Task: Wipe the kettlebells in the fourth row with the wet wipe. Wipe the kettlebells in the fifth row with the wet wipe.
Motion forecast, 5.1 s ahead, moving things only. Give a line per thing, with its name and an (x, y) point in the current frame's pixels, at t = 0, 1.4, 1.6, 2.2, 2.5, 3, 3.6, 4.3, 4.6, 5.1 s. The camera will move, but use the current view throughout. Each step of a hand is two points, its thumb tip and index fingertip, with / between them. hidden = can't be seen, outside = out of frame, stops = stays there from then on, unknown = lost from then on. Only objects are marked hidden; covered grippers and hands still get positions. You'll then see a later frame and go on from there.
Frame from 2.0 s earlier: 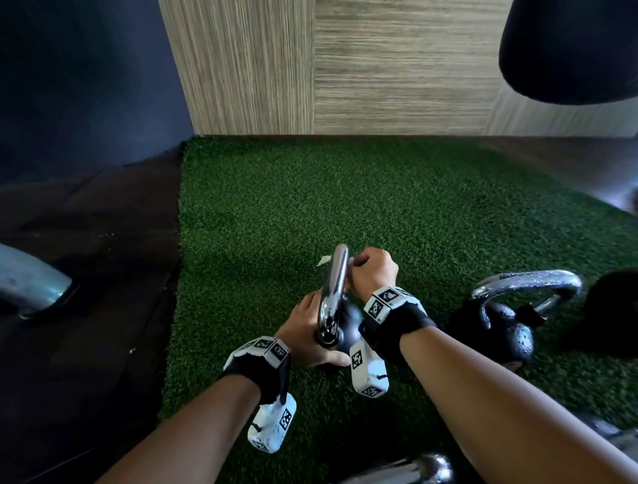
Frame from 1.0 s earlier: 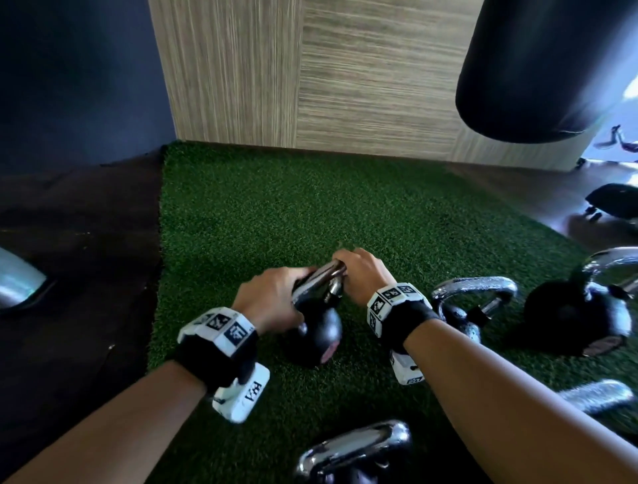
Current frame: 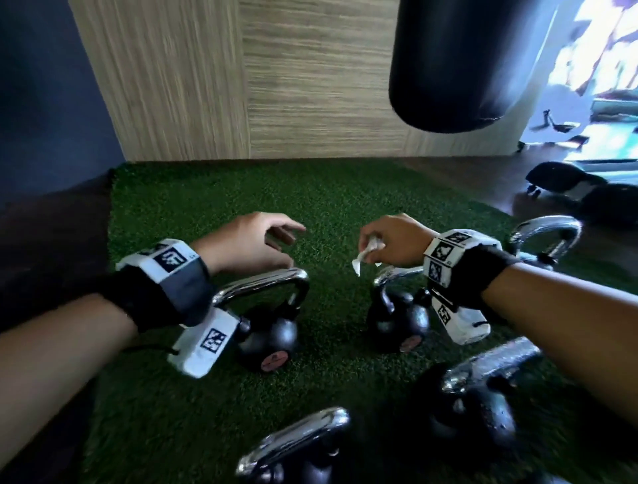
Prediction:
white wet wipe: (329, 272) (439, 244) (426, 253) (428, 264) (434, 264) (449, 268) (433, 299) (436, 244) (425, 251) (433, 263)
left hand: (297, 265)/(310, 231) (425, 327)/(375, 307) (418, 327)/(384, 299) (419, 324)/(382, 311) (419, 323)/(379, 308) (414, 323)/(373, 307) (409, 335)/(375, 311) (433, 232)/(431, 237) (425, 246)/(419, 238) (432, 262)/(431, 256)
right hand: (368, 258)/(366, 250) (442, 252)/(428, 233) (427, 259)/(417, 244) (429, 267)/(419, 256) (436, 268)/(424, 257) (451, 280)/(448, 271) (446, 301)/(443, 293) (446, 247)/(447, 225) (445, 257)/(439, 225) (419, 306)/(417, 294)

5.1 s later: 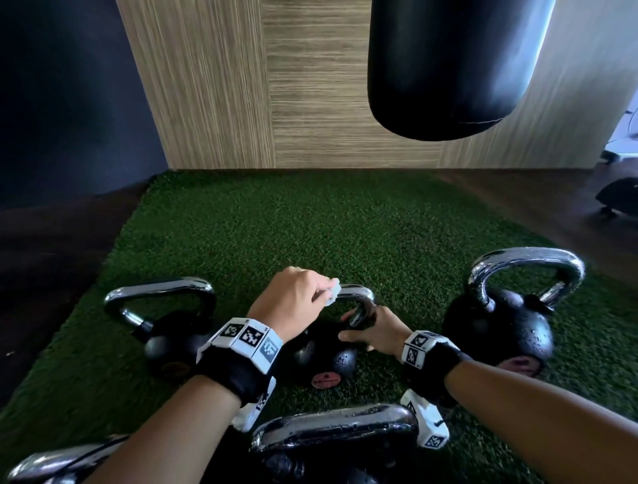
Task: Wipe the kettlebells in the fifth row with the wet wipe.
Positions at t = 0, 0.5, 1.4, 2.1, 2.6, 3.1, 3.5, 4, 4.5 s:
white wet wipe: (333, 290) (293, 294) (293, 345) (306, 305) (313, 295) (317, 277) (317, 294) (312, 340) (315, 355)
left hand: (328, 289)/(336, 282) (291, 286)/(291, 301) (290, 334)/(290, 337) (307, 294)/(301, 305) (310, 282)/(309, 282) (312, 280)/(313, 268) (316, 290)/(314, 287) (307, 332)/(313, 324) (318, 362)/(318, 343)
right hand: (338, 340)/(342, 325) (339, 339)/(344, 323) (340, 342)/(343, 324) (349, 367)/(340, 363) (323, 342)/(326, 337) (322, 340)/(327, 335) (322, 338)/(328, 334) (323, 338)/(330, 330) (326, 340)/(333, 328)

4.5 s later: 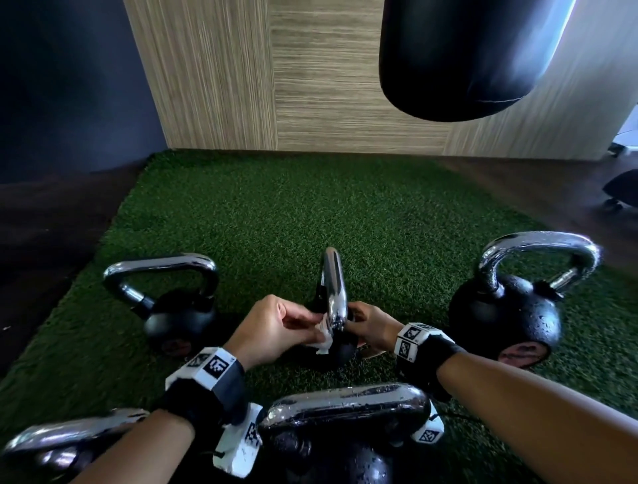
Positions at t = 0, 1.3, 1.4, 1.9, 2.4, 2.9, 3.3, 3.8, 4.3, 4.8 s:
white wet wipe: (322, 335) (358, 244) (361, 257) (333, 284) (333, 270) (322, 255) (321, 285) (330, 320) (343, 325) (304, 318)
left hand: (325, 342)/(324, 323) (302, 257)/(316, 232) (296, 299)/(312, 265) (340, 357)/(334, 308) (343, 352)/(328, 319) (337, 339)/(329, 302) (333, 334)/(334, 298) (329, 342)/(336, 317) (338, 356)/(339, 315) (341, 356)/(351, 315)
right hand: (331, 322)/(338, 311) (356, 239)/(356, 235) (357, 255)/(358, 253) (327, 286)/(331, 280) (334, 263)/(332, 254) (328, 258)/(324, 248) (324, 288)/(328, 275) (327, 311)/(319, 301) (334, 320)/(321, 317) (331, 320)/(318, 318)

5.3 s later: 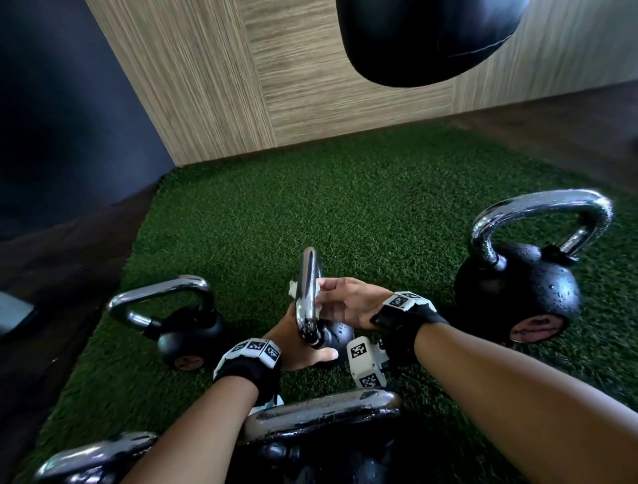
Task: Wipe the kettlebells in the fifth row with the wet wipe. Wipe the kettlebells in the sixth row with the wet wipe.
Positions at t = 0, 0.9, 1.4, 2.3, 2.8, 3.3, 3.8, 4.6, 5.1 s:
white wet wipe: (294, 289) (297, 265) (314, 272) (346, 285) (342, 280) (343, 286) (319, 376) (336, 412) (311, 431)
small black kettlebell with chrome handle: (319, 315) (320, 311) (321, 312) (320, 304) (317, 305) (309, 304) stops
left hand: (332, 353)/(311, 335) (332, 355)/(324, 321) (330, 365)/(325, 325) (280, 285)/(314, 250) (268, 287)/(298, 244) (211, 478)/(243, 415) outside/(290, 442) (325, 461)/(303, 429) (317, 460)/(300, 410)
right hand: (315, 301)/(304, 289) (316, 263)/(320, 264) (323, 274)/(322, 277) (347, 272)/(347, 266) (342, 280)/(342, 264) (348, 286)/(353, 280) (316, 380)/(302, 361) (337, 402)/(313, 399) (321, 423)/(296, 419)

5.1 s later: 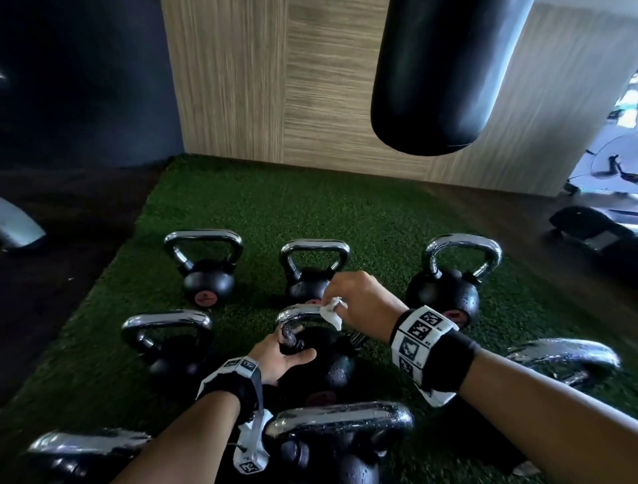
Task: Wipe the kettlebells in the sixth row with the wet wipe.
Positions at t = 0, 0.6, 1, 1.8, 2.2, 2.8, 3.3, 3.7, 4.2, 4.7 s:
white wet wipe: (332, 312) (351, 310) (371, 311) (372, 351) (384, 289) (325, 277) (328, 311) (305, 311) (276, 326) (278, 355)
left hand: (316, 351)/(302, 331) (317, 352)/(303, 328) (314, 351)/(302, 327) (315, 352)/(293, 336) (273, 291)/(276, 283) (330, 263)/(337, 264) (341, 302)/(341, 290) (316, 300)/(313, 299) (273, 317)/(276, 311) (276, 347)/(280, 344)
right hand: (339, 308)/(324, 306) (368, 307)/(349, 308) (378, 312)/(367, 314) (371, 345)/(380, 345) (378, 284)/(376, 286) (333, 274)/(355, 259) (360, 356)/(359, 338) (342, 355)/(344, 338) stops

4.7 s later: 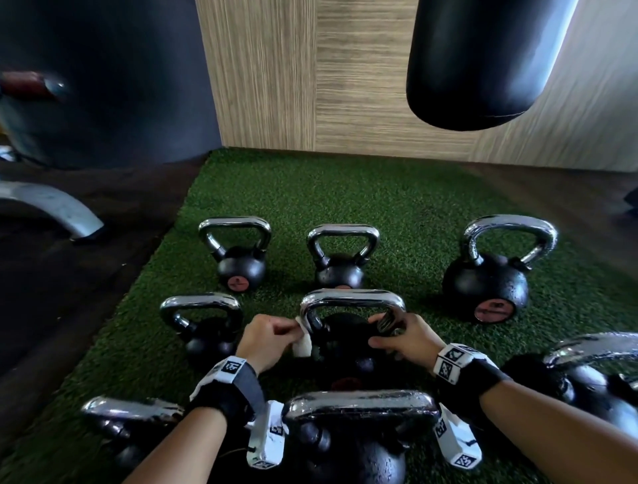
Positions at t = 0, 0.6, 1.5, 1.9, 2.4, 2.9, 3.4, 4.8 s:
white wet wipe: (302, 338) (313, 328) (341, 290) (345, 270) (344, 291) (341, 319) (338, 337) (331, 254)
medium black kettlebell with chrome handle: (349, 337) (352, 332) (353, 325) (353, 325) (349, 326) stops
left hand: (301, 331)/(304, 328) (320, 312)/(314, 321) (341, 288)/(338, 280) (346, 272)/(346, 264) (346, 290)/(345, 284) (340, 318)/(341, 310) (338, 335)/(338, 326) (333, 252)/(329, 248)
right hand: (368, 342)/(369, 323) (399, 365)/(402, 356) (354, 328)/(352, 321) (352, 326)/(350, 318) (353, 327)/(351, 321) (353, 327)/(353, 324) (352, 327)/(354, 322) (338, 265)/(334, 239)

